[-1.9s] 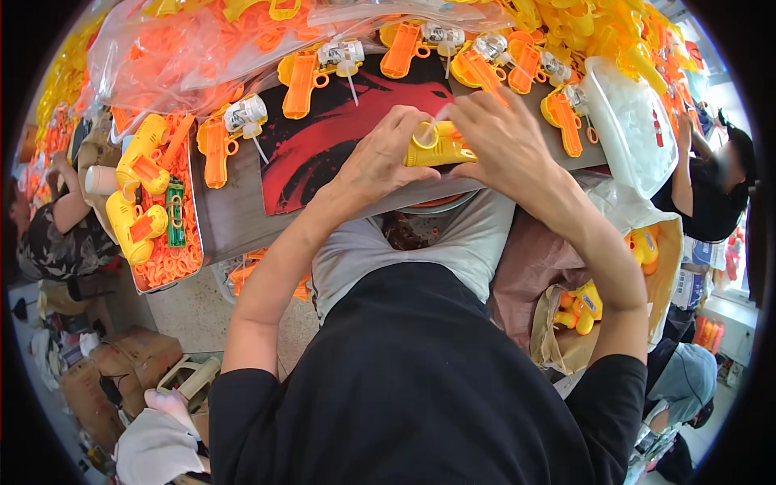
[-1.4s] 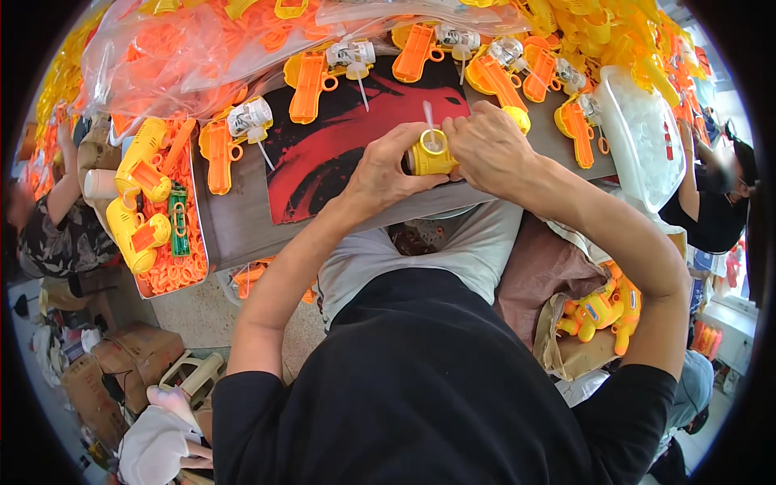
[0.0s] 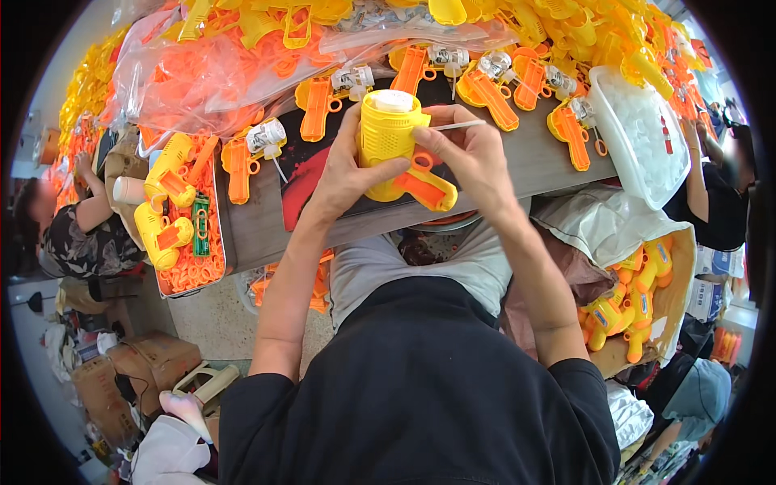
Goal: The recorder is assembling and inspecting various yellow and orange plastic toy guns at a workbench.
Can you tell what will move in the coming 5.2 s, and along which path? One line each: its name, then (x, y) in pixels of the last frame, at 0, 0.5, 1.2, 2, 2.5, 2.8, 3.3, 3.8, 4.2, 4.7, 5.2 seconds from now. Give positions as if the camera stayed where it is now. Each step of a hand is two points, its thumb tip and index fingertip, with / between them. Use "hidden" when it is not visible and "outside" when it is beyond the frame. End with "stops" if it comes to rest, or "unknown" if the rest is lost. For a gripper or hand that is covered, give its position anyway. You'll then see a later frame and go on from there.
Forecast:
yellow toy gun body: (394, 148) (395, 135) (414, 171) (426, 186) (431, 174) (394, 138) (385, 130) (383, 131) (376, 135) (334, 166) (300, 171)
left hand: (408, 166)/(385, 107) (399, 156)/(382, 94) (398, 145)/(433, 150) (423, 159)/(450, 176) (431, 161)/(445, 158) (399, 136)/(392, 103) (380, 121)/(392, 107) (378, 125)/(392, 111) (380, 142)/(372, 107) (347, 167)/(323, 127) (313, 167)/(286, 135)
right hand: (426, 129)/(420, 116) (450, 184)/(431, 176) (447, 154)/(437, 122) (449, 181)/(428, 118) (457, 174)/(424, 97) (442, 141)/(436, 113) (415, 186)/(422, 161) (412, 188)/(423, 164) (427, 186)/(421, 164) (463, 178)/(455, 168) (438, 214)/(435, 204)

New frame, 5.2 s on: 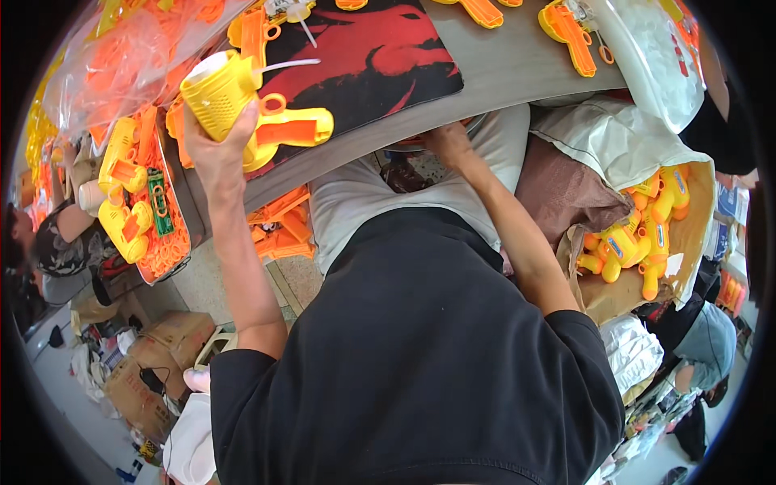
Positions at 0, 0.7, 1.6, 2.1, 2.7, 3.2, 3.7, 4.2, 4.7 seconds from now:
yellow toy gun body: (240, 112) (232, 109) (354, 56) (367, 41) (371, 38) (392, 86) (340, 48) (343, 36) (359, 46)
orange nozzle ring: hidden (452, 165) (390, 12) (405, 14) (410, 14) (434, 87) outside (300, 7) (328, 3)
left hand: (253, 104)/(217, 78) (256, 109)/(210, 81) (360, 87)/(342, 12) (376, 70)/outside (374, 69)/outside (381, 119)/(428, 51) (352, 51)/(339, 3) (330, 53)/outside (334, 39)/(363, 18)
right hand: (423, 131)/(418, 120) (461, 155)/(459, 154) (406, 20)/outside (387, 2)/outside (388, 7)/(395, 3) (387, 13)/(364, 38) outside/(409, 1) (402, 97)/(409, 64) (405, 90)/(414, 75)

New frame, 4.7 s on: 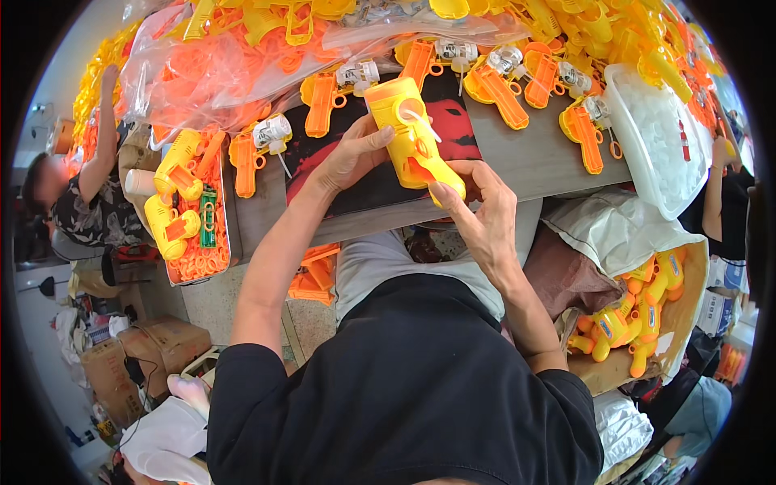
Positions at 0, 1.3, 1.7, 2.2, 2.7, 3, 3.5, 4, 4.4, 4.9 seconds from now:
yellow toy gun body: (410, 137) (401, 130) (397, 138) (356, 149) (348, 152) (372, 134) (381, 130) (390, 133) (385, 140) (348, 167)
orange nozzle ring: (390, 92) (385, 82) (385, 90) (349, 108) (345, 138) (372, 121) (397, 116) (411, 120) (441, 100) (448, 110)
red utility knife: (683, 141) (683, 141) (683, 141) (683, 141) (679, 133) (694, 149) (449, 142) (445, 123) (456, 121) (531, 78)
left hand: (392, 128)/(415, 109) (384, 128)/(405, 97) (388, 133)/(404, 103) (355, 152)/(351, 111) (361, 175)/(348, 119) (388, 165)/(379, 101) (406, 159)/(399, 98) (412, 157)/(403, 98) (394, 102)/(387, 100) (357, 140)/(354, 123)
right hand: (439, 183)/(448, 169) (450, 182)/(438, 158) (443, 185)/(431, 168) (538, 154)/(536, 142) (680, 137)/(683, 137) (688, 165)/(685, 161) (464, 160)/(460, 147) (470, 137)/(463, 144) (449, 120)/(444, 135) (527, 89)/(526, 103)

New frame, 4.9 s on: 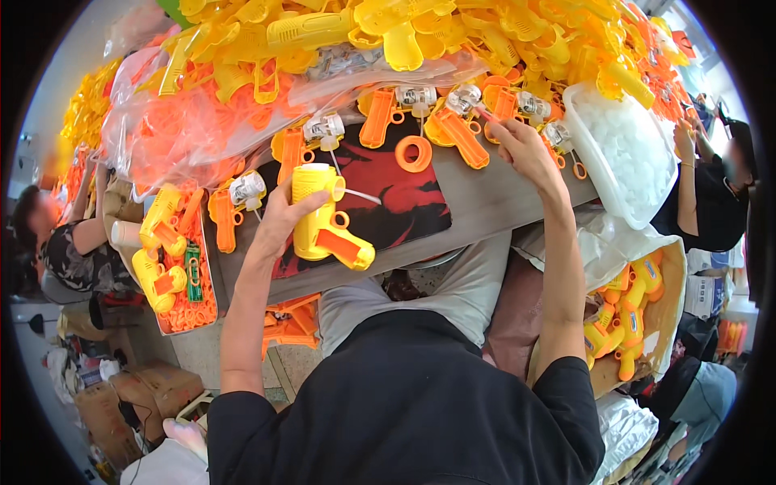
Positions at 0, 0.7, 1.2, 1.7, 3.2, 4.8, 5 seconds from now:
yellow toy gun body: (321, 218) (308, 224) (293, 234) (375, 192) (350, 205) (360, 193) (363, 193)
orange nozzle ring: (413, 154) (462, 175) (524, 79) stops
red utility knife: (490, 116) (444, 175) (533, 168) (616, 167) stops
yellow gun shell cover: hidden hidden hidden hidden (333, 220) (227, 112) (247, 144)
left hand: (327, 194)/(324, 174) (313, 207)/(304, 183) (299, 221)/(291, 192) (386, 211)/(382, 150) (316, 212)/(328, 191) (339, 186)/(330, 170) (339, 183)/(342, 182)
right hand: (488, 125)/(488, 138) (452, 190)/(466, 183) (600, 119)/(604, 122) (496, 153)/(488, 129) (399, 193)/(390, 172) (409, 187)/(402, 163) (410, 184)/(403, 160)

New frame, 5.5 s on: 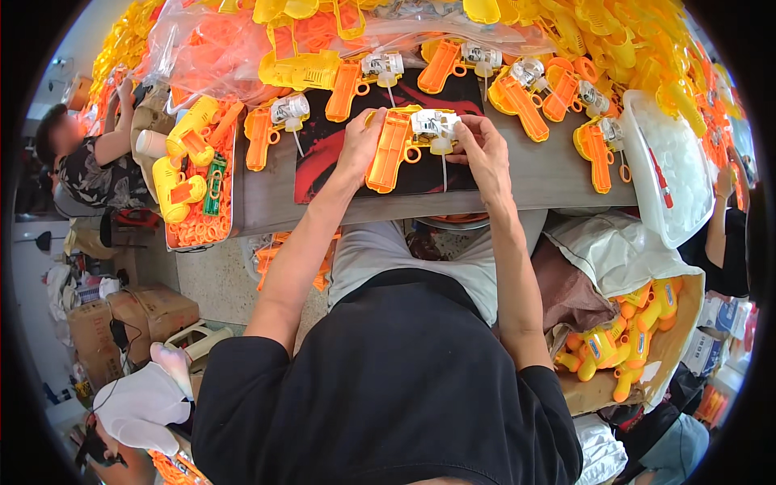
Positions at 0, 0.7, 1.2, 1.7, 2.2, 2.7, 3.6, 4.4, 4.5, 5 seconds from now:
yellow toy gun body: (403, 131) (376, 82) (347, 86) (435, 111) (614, 202) (562, 225) hidden hidden hidden hidden
white motor mechanism with tube: (435, 126) (436, 110) (459, 100) stops
orange battery compartment: (389, 150) (365, 122) (416, 152) stops
small orange trigger loop: (412, 154) (379, 117) (363, 107) (418, 145) (513, 225) (446, 174) (379, 131) (368, 135) stops
left hand: (381, 109)/(391, 118) (348, 78)/(341, 77) (305, 73)/(315, 80) (424, 135)/(421, 123) (507, 212)/(509, 199) (349, 137)/(351, 138) (375, 151)/(375, 129) (346, 54)/(339, 42) (273, 14)/(260, 10) outside
right hand: (458, 123)/(456, 119) (438, 131)/(457, 107) (469, 105)/(487, 77) (455, 117)/(451, 100) (602, 235)/(620, 218) (560, 224)/(570, 221) (582, 192)/(583, 185) (485, 155)/(483, 145) (478, 141)/(477, 131) (459, 114)/(457, 104)

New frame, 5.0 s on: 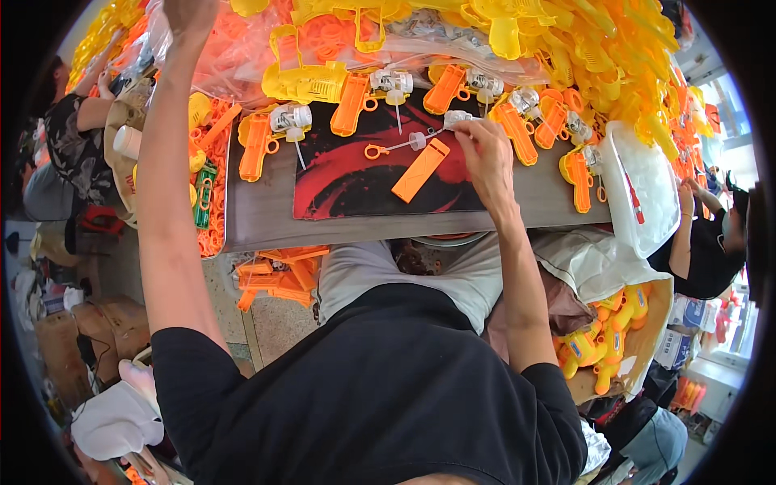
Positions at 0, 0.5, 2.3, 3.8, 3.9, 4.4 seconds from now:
white motor mechanism with tube: (460, 121) (436, 118) (445, 155) (450, 155) (459, 157) (454, 143)
orange battery compartment: (421, 170) (417, 168) (483, 198) (479, 200) stops
yellow gun shell half: hidden (331, 176) (401, 156) (404, 150) (407, 150) (413, 147)
left hand: outside (317, 150)/(313, 142) (390, 149)/(376, 133) (397, 147)/(384, 131) (398, 147)/(385, 132) (394, 140)/(383, 109)
right hand: (460, 136)/(458, 126) (431, 128)/(426, 122) (432, 159)/(428, 155) (424, 153)/(433, 160) (424, 154)/(432, 161) (436, 147)/(441, 132)

